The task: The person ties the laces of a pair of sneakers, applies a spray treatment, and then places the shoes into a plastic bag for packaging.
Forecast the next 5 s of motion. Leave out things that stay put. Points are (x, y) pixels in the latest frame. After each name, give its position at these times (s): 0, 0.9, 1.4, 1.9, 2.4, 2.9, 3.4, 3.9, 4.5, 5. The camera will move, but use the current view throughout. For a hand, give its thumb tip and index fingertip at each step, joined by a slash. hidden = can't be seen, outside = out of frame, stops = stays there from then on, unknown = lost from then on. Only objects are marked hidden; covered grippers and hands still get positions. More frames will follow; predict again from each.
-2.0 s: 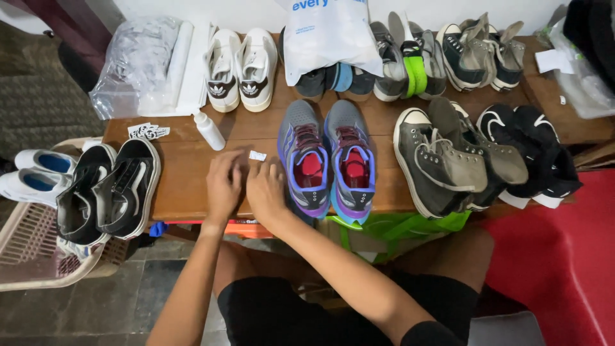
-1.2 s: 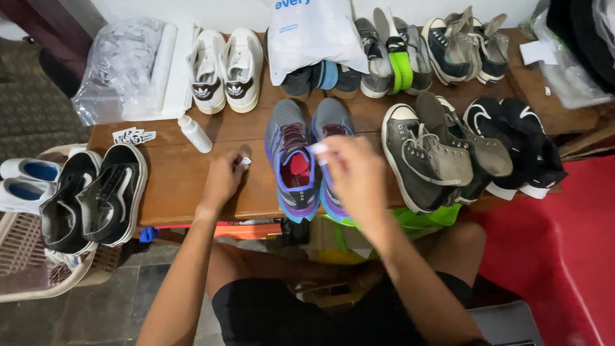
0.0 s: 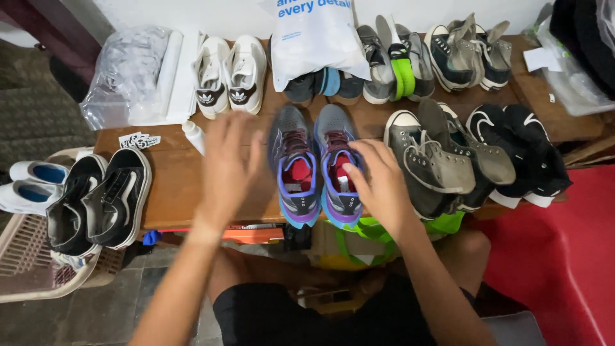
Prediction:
white plastic bag with blue lettering: hidden hidden hidden hidden hidden hidden hidden (186, 76) (182, 68) (199, 59)
gray and purple running shoe: (338, 165) (336, 139) stops
left hand: (256, 133)/(254, 116) (178, 104)/(180, 107) (154, 90)/(158, 88) (135, 95)/(139, 91) (142, 112)/(145, 97) (149, 110)/(149, 95) (171, 108)/(163, 92) (186, 109)/(169, 90) (183, 110)/(182, 90) (178, 112)/(179, 92)
right hand: (346, 165)/(349, 144) (238, 108)/(234, 100) (217, 103)/(214, 99) (205, 99)/(201, 98) (190, 83)/(186, 82) (192, 104)/(191, 107) (185, 102)/(188, 103) (187, 97)/(190, 95) (193, 82)/(192, 85) (212, 75)/(218, 80)

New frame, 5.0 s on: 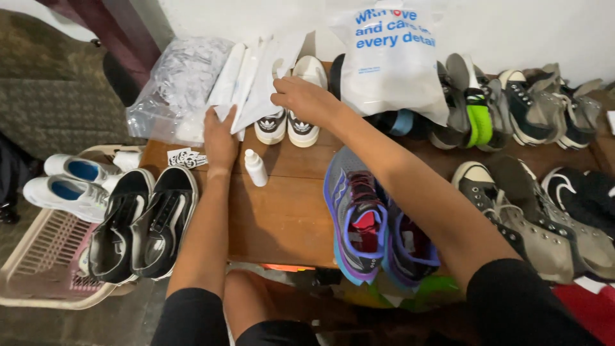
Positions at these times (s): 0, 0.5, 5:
white plastic bag with blue lettering: (269, 82) (279, 84) (429, 121)
left hand: (228, 127)/(233, 107) (226, 128)/(229, 111) (438, 28)/(417, 49)
right hand: (279, 100)/(284, 105) (316, 88)/(315, 94) unknown

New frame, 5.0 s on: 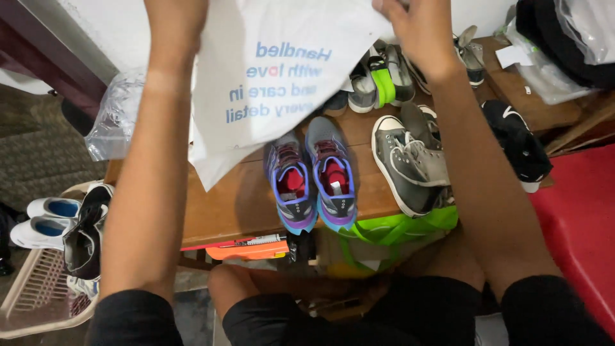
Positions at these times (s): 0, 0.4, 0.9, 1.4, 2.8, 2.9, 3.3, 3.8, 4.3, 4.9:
white plastic bag with blue lettering: (274, 72) (316, 63) (322, 66) (317, 131) (317, 90) (316, 93) (302, 87) (301, 80) (304, 87) (299, 86)
left hand: (244, 3)/(237, 21) (223, 26)/(224, 20) (228, 115)/(243, 68) (244, 122)/(243, 137) (257, 96)/(251, 63) (257, 101)/(250, 67) (231, 56)/(252, 55) (242, 58)/(252, 33) (299, 111)/(303, 99) (306, 144)/(308, 145)

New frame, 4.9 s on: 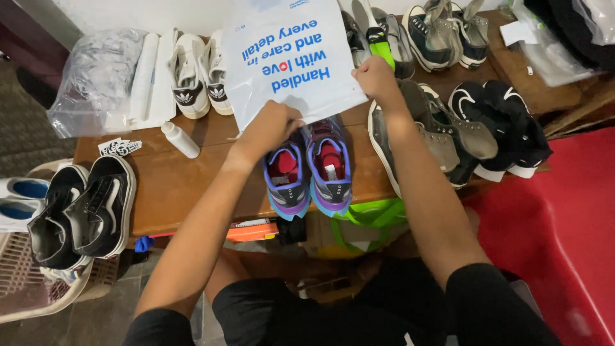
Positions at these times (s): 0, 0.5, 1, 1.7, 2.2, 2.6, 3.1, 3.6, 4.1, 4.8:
white plastic bag with blue lettering: (290, 60) (287, 63) (285, 65) (286, 65) (291, 64) (290, 66) (289, 64) (290, 58) (286, 52) (286, 47)
left hand: (298, 126)/(300, 127) (308, 122)/(298, 114) (305, 101)/(302, 89) (303, 104)/(311, 97) (315, 99)/(320, 101) (307, 104)/(315, 97) (286, 108)/(296, 99) (266, 78)/(271, 82) (277, 79)/(285, 62) (236, 92)/(242, 100)
right hand: (355, 75)/(354, 80) (319, 123)/(318, 114) (338, 95)/(373, 88) (318, 100)/(327, 99) (315, 94)/(323, 94) (318, 96)/(324, 93) (330, 113)/(325, 117) (323, 126)/(346, 87) (342, 89)/(321, 84) (320, 82)/(321, 76)

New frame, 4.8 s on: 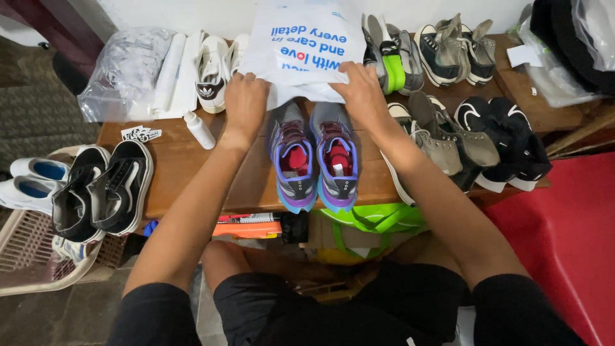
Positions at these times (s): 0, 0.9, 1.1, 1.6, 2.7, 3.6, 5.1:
white plastic bag with blue lettering: (306, 50) (309, 46) (302, 41) (303, 43) (301, 63) (300, 62) (302, 69)
left hand: (255, 88)/(259, 96) (269, 73)/(274, 46) (255, 66)/(240, 43) (267, 93)/(263, 99) (266, 134)/(271, 125) (260, 133)/(265, 131) (258, 154)/(259, 148)
right hand: (334, 84)/(335, 78) (346, 60)/(354, 48) (371, 80)/(372, 70) (348, 84)/(350, 89) (352, 122)/(348, 128) (357, 120)/(353, 120) (354, 135)/(351, 133)

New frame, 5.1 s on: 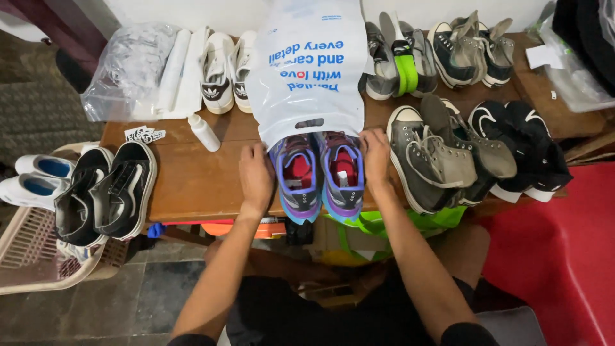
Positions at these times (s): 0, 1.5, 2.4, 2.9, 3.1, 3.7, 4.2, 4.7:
left hand: (263, 157)/(264, 151) (270, 159)/(267, 158) (265, 150)/(265, 135) (265, 145)/(265, 142) (271, 145)/(274, 136) (279, 135)/(275, 144) (266, 154)/(268, 127) (279, 169)/(266, 133)
right hand: (361, 138)/(359, 136) (363, 141)/(369, 147) (356, 130)/(363, 125) (356, 139)/(362, 133) (353, 134)/(348, 126) (346, 127)/(343, 135) (344, 135)/(342, 135) (361, 162)/(360, 138)

